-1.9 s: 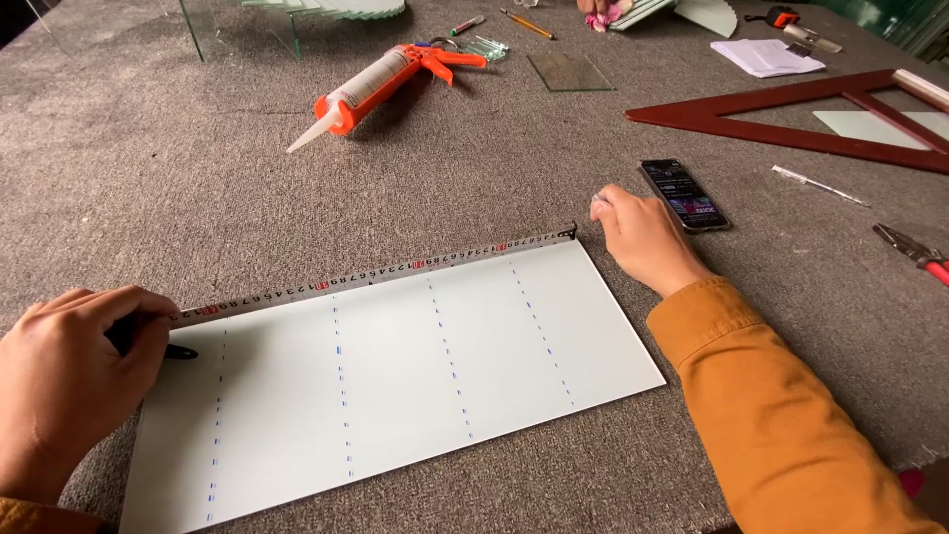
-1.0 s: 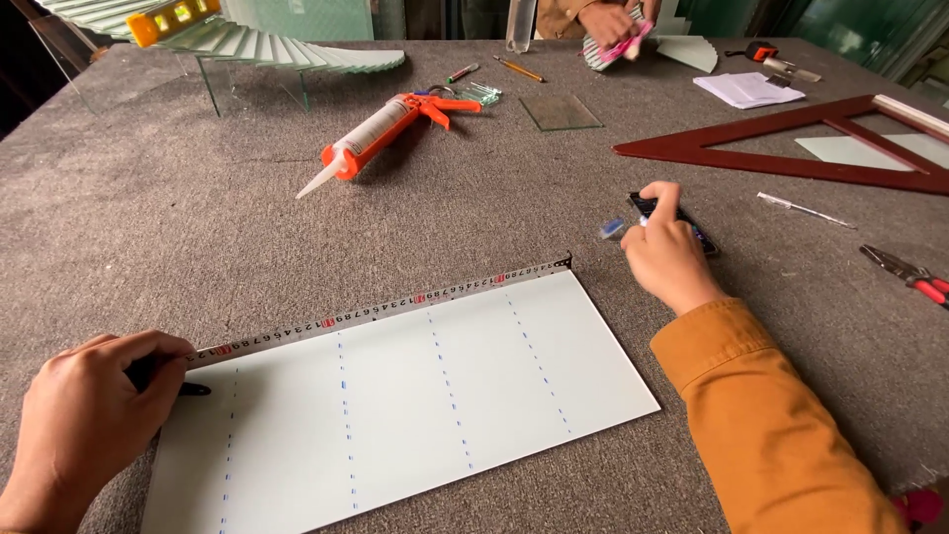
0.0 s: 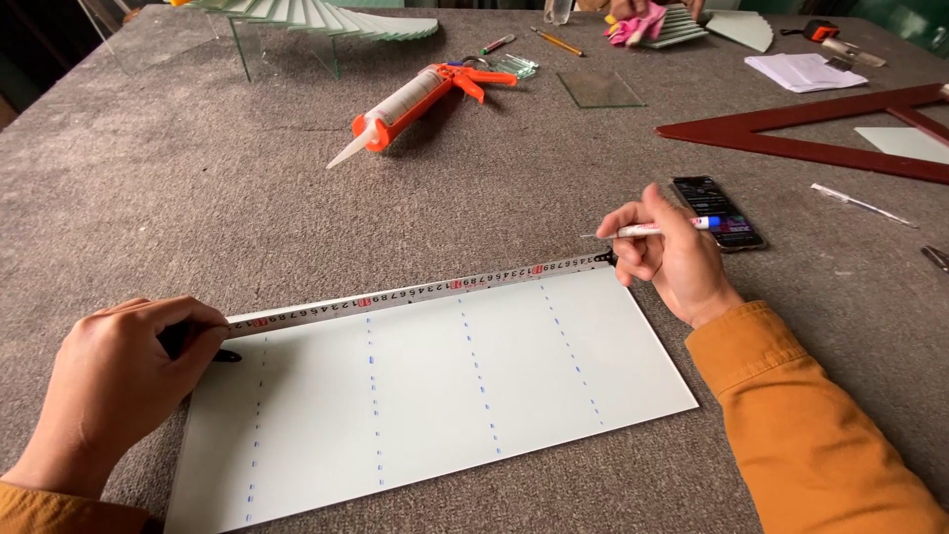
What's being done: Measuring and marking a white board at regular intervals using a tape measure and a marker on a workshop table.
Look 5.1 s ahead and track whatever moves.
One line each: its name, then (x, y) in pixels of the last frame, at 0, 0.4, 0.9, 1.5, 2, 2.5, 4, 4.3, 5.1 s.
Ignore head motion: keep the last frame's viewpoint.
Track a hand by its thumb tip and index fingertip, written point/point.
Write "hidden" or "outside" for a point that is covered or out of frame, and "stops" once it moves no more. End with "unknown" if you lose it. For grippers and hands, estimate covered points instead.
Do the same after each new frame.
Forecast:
tape measure with extended steel blade: (393, 298) (384, 299) (374, 303) (362, 304) (362, 306) stops
white marker with blue end: (660, 227) (574, 266) (569, 269) (565, 269) (564, 270) (564, 270) (572, 263) (565, 270) (561, 270)
left hand: (214, 334)/(220, 337) (186, 340)/(179, 345) (192, 340)/(174, 350) (184, 340)/(174, 353) (185, 338)/(173, 354) (178, 340)/(174, 358) stops
right hand: (648, 187)/(603, 236) (546, 272)/(565, 263) (541, 264)/(573, 268) (536, 275)/(551, 272) (541, 268)/(554, 277) (541, 268)/(555, 277) (552, 260)/(562, 268) (543, 267)/(557, 274) (538, 268)/(554, 277)

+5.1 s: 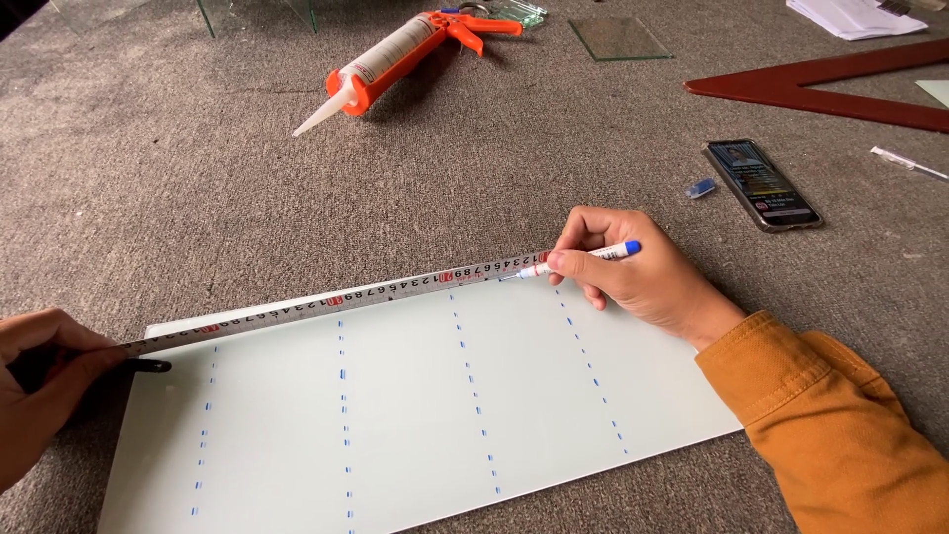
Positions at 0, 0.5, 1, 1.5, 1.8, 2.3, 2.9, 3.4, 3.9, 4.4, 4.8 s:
tape measure with extended steel blade: (338, 300) (341, 301) (344, 300) (363, 297) stops
white marker with blue end: (577, 261) (581, 257) (602, 244) (614, 238) (515, 250) (520, 234) (483, 277) (478, 282) stops
right hand: (549, 259)/(568, 270) (557, 255)/(571, 268) (579, 234)/(593, 248) (593, 224)/(604, 236) (497, 244)/(496, 247) (505, 226)/(522, 236) (463, 277)/(484, 283) (454, 281)/(476, 288) stops

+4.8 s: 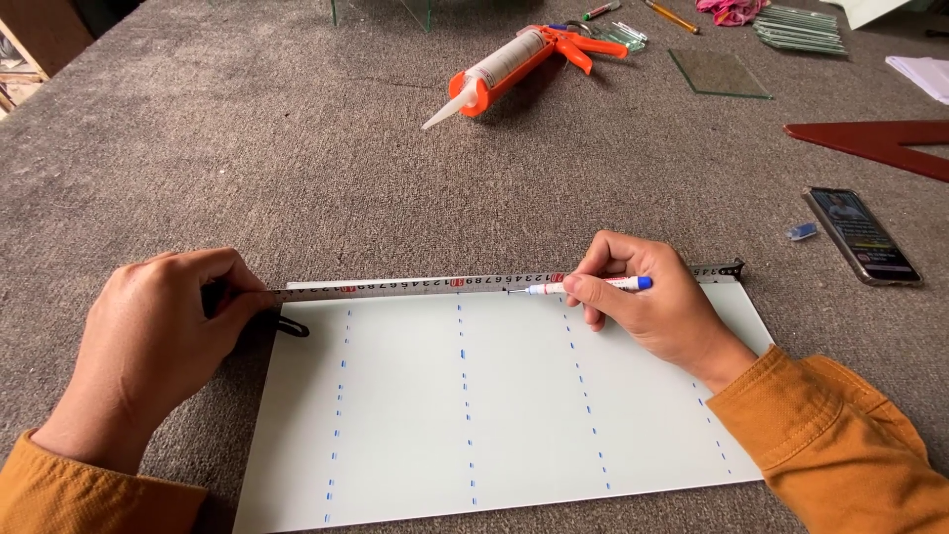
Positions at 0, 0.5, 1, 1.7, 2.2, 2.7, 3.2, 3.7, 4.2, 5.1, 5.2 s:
tape measure with extended steel blade: (469, 283) (471, 285) (457, 283) (453, 280) (454, 283) (451, 287) (449, 285) (447, 283) (448, 283) (444, 291) (440, 293)
white marker with blue end: (587, 286) (622, 264) (622, 264) (860, 109) (766, 127) (657, 187) (637, 230) (628, 272) (688, 287) (669, 298) (669, 298)
left hand: (270, 298)/(253, 306) (274, 300)/(255, 308) (265, 298)/(236, 304) (264, 305)/(255, 312) (272, 298)/(265, 306) (272, 300)/(259, 312) (265, 299)/(265, 313) (266, 302)/(256, 317) (266, 302)/(254, 321) (247, 315)/(233, 311) (215, 313)/(210, 308)
right hand: (565, 282)/(586, 295) (608, 254)/(626, 266) (612, 254)/(627, 267) (894, 89)/(888, 121) (799, 108)/(799, 127) (672, 178)/(686, 188) (636, 206)/(657, 222) (621, 250)/(643, 259) (679, 268)/(694, 274) (660, 286)/(669, 284) (659, 287)/(668, 286)

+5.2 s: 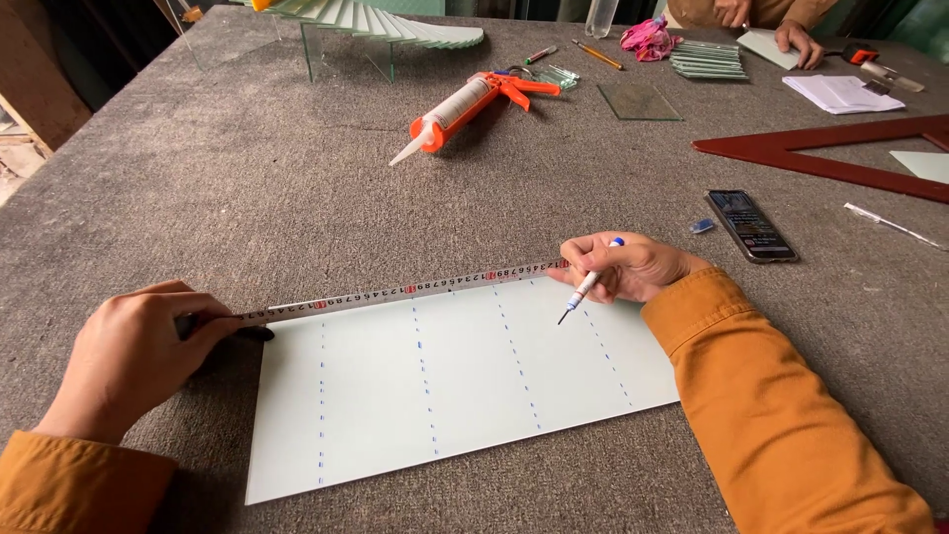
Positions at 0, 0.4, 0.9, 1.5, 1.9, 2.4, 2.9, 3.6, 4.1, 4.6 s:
white marker with blue end: (590, 279) (608, 270) (603, 264) (489, 263) (446, 254) (498, 230) (474, 247) (437, 274) (420, 283) (423, 282)
right hand: (580, 271)/(590, 271) (598, 255)/(612, 256) (596, 246)/(610, 250) (487, 254)/(486, 261) (432, 256)/(442, 256) (486, 223)/(493, 228) (461, 239)/(473, 246) (421, 272)/(430, 278) (403, 283)/(410, 291) (406, 282)/(415, 291)

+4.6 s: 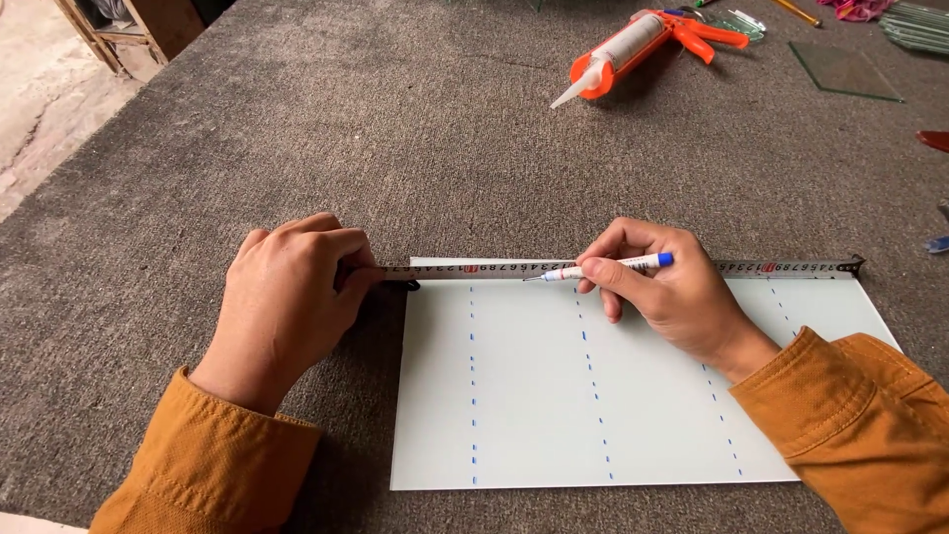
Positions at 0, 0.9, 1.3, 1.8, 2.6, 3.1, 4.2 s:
tape measure with extended steel blade: (571, 267) (571, 267) (571, 267) (566, 263) (559, 267) (569, 267) (575, 293)
white marker with blue end: (605, 267) (602, 269) (610, 266) (626, 260) (624, 256) (675, 210) (642, 285)
left hand: (365, 274)/(363, 281) (368, 272)/(361, 280) (369, 272)/(364, 279) (349, 269)/(340, 267) (345, 273)/(337, 273) (350, 270)/(330, 276) (346, 294)/(330, 297)
right hand: (582, 264)/(592, 277) (580, 264)/(589, 278) (592, 261)/(596, 275) (612, 251)/(608, 256) (611, 247)/(605, 251) (666, 201)/(656, 203) (624, 281)/(616, 279)

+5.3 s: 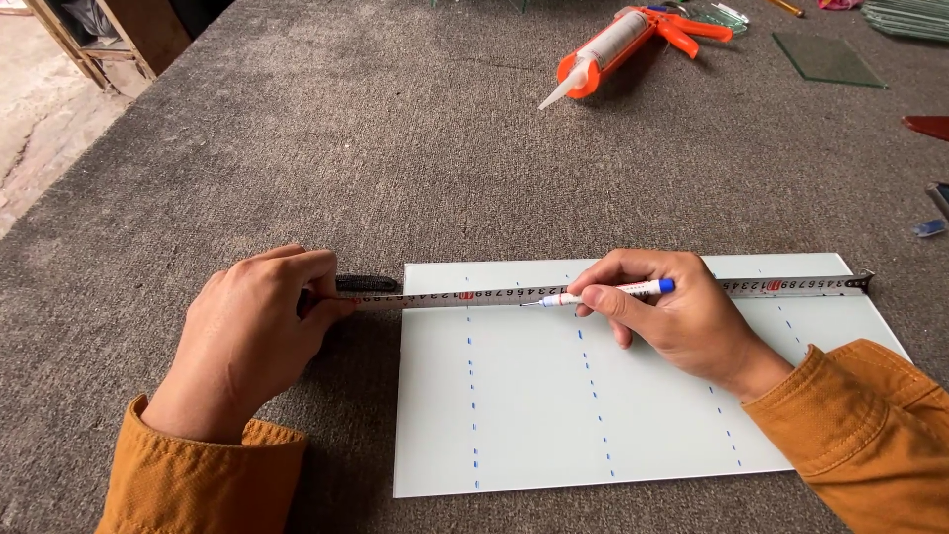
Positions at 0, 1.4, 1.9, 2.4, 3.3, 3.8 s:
tape measure with extended steel blade: (560, 294) (564, 297) (554, 298) (550, 299) (551, 298) (539, 302)
white marker with blue end: (603, 294) (735, 259) (714, 299) (709, 297) (716, 294) (832, 289)
left hand: (341, 308)/(315, 311) (352, 311)/(308, 316) (332, 312)/(296, 324) (327, 312)/(294, 324) (331, 312)/(295, 327) (325, 312)/(287, 319)
right hand: (586, 291)/(575, 292) (719, 257)/(710, 263) (694, 297)/(672, 302) (691, 296)/(671, 298) (700, 290)/(678, 295) (814, 287)/(805, 296)

